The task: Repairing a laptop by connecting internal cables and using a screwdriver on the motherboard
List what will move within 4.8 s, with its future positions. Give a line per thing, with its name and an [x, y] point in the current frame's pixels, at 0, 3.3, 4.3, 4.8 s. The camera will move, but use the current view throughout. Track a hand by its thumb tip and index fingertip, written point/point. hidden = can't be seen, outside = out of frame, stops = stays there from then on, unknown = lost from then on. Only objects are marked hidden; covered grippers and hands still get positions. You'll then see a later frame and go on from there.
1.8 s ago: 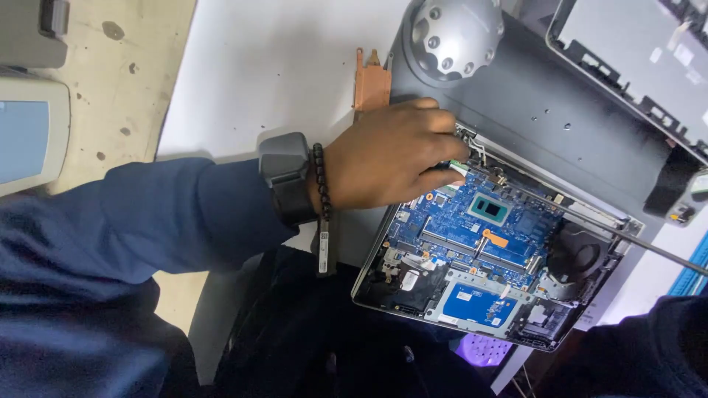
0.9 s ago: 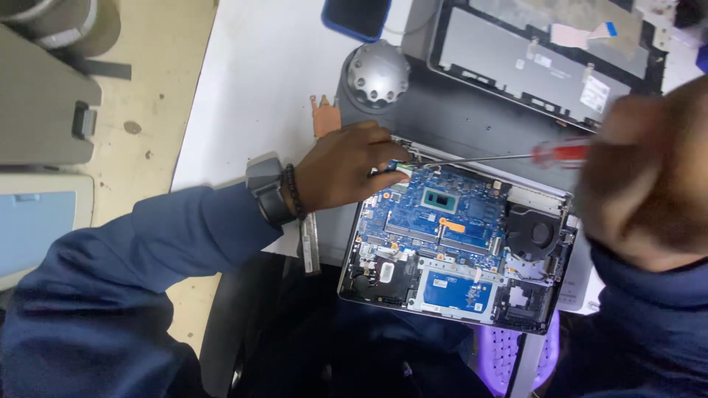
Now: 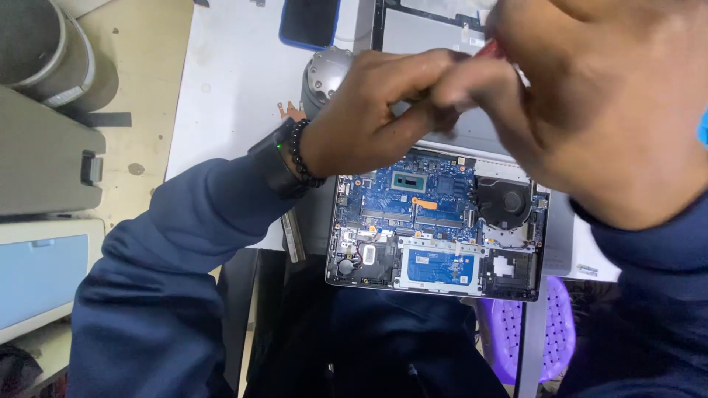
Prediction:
red-handled screwdriver: [485, 54] [441, 96] [429, 99] [434, 70]
left hand: [466, 106]/[452, 96] [459, 96]/[458, 127] [426, 105]/[413, 121] [434, 105]/[420, 62]
right hand: [425, 74]/[508, 42] [432, 90]/[509, 42] [463, 55]/[447, 43] [434, 81]/[481, 66]

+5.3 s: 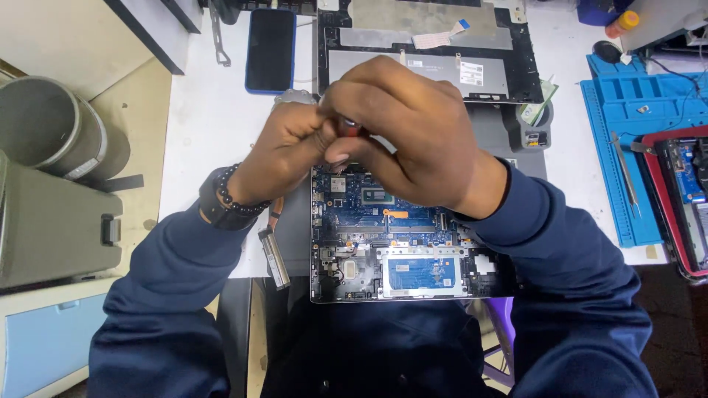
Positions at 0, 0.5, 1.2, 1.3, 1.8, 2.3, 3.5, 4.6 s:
red-handled screwdriver: [346, 129] [448, 139] [573, 212] [572, 238] [543, 253] [539, 251] [567, 171] hidden
left hand: [333, 128]/[335, 155] [365, 142]/[359, 147] [340, 205]/[348, 195] [343, 201]/[348, 188] [348, 190]/[342, 176] [346, 200]/[337, 176] [330, 164]/[341, 160] [331, 149]/[321, 161]
right hand: [331, 145]/[332, 112] [429, 142]/[456, 98] [585, 166]/[584, 142] [561, 187]/[550, 168] [558, 218]/[554, 199] [551, 217]/[552, 194] [566, 152]/[588, 112] [349, 167]/[355, 160]

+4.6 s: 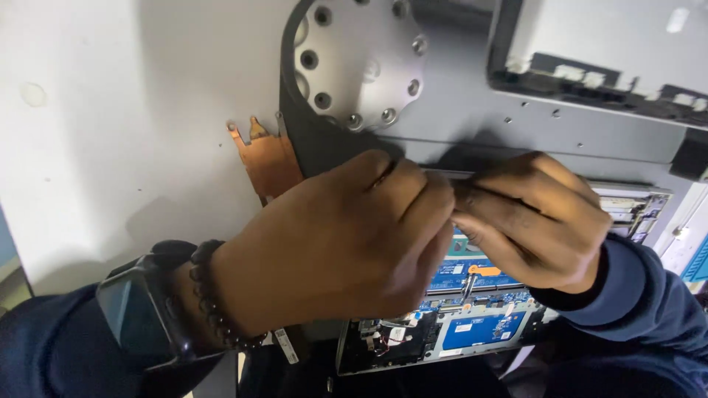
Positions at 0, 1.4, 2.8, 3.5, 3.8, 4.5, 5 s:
left hand: [448, 221]/[412, 228] [443, 214]/[422, 209] [391, 164]/[428, 187] [458, 196]/[457, 195] [436, 178]/[460, 200] [445, 216]/[442, 215] [434, 213]/[419, 217]
right hand: [450, 217]/[461, 198] [458, 208]/[455, 194] [484, 210]/[454, 211] [467, 209]/[475, 196] [470, 203]/[470, 205] [452, 205]/[463, 201] [448, 202]/[458, 194]

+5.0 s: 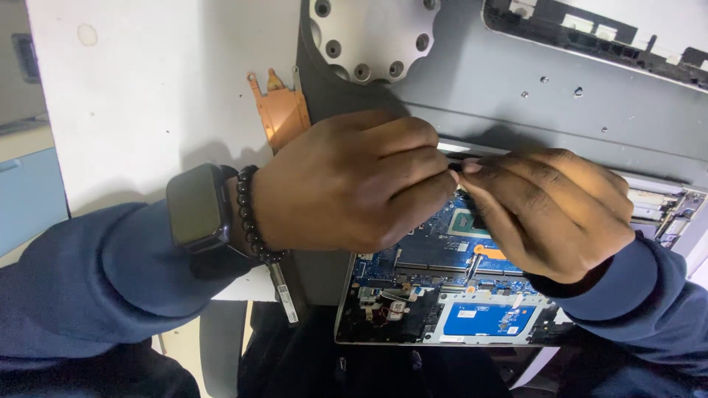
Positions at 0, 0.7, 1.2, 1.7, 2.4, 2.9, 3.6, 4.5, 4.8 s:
left hand: [442, 170]/[429, 179] [444, 147]/[445, 162] [436, 146]/[424, 163] [431, 143]/[411, 166] [433, 141]/[410, 167] [441, 145]/[412, 172] [429, 139]/[392, 179] [433, 185]/[391, 208] [422, 188]/[366, 223]
right hand: [462, 172]/[473, 165] [463, 179]/[465, 176] [484, 169]/[465, 172] [480, 174]/[458, 177] [474, 163]/[465, 178] [473, 178]/[469, 177] [473, 183]/[473, 178] [462, 178]/[476, 181] [459, 170]/[467, 173]

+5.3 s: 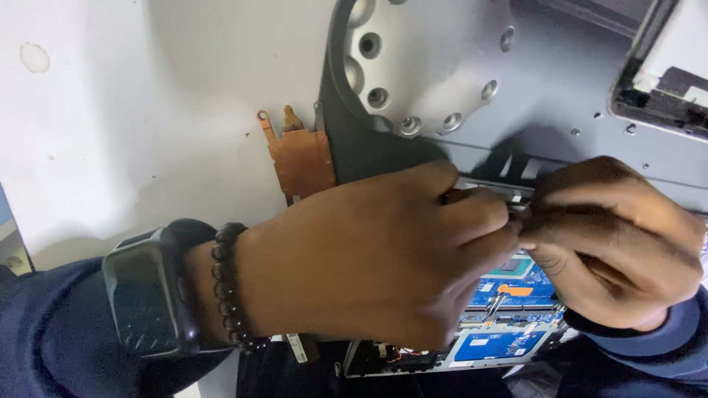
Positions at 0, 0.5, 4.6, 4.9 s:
left hand: [476, 256]/[416, 290] [470, 302]/[428, 274] [442, 263]/[450, 234] [443, 261]/[453, 234]
right hand: [528, 229]/[523, 220] [498, 223]/[496, 219] [487, 221]/[493, 211] [484, 221]/[493, 211]

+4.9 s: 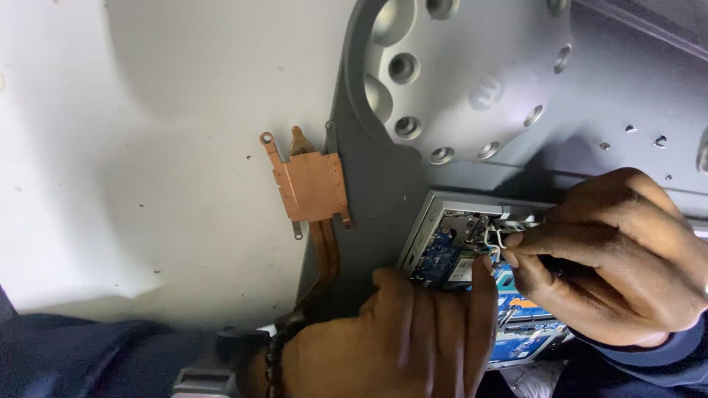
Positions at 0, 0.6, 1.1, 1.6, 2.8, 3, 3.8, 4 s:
left hand: [470, 290]/[480, 259] [465, 295]/[473, 258] [454, 306]/[477, 263] [459, 310]/[473, 272] [471, 296]/[477, 262] [466, 299]/[470, 261] [474, 301]/[478, 269] [473, 296]/[477, 269]
right hand: [513, 243]/[522, 233] [508, 238]/[518, 235] [507, 229]/[515, 237] [505, 239]/[514, 238] [503, 236]/[511, 237] [497, 245]/[508, 238] [494, 242]/[510, 245] [494, 240]/[510, 244]

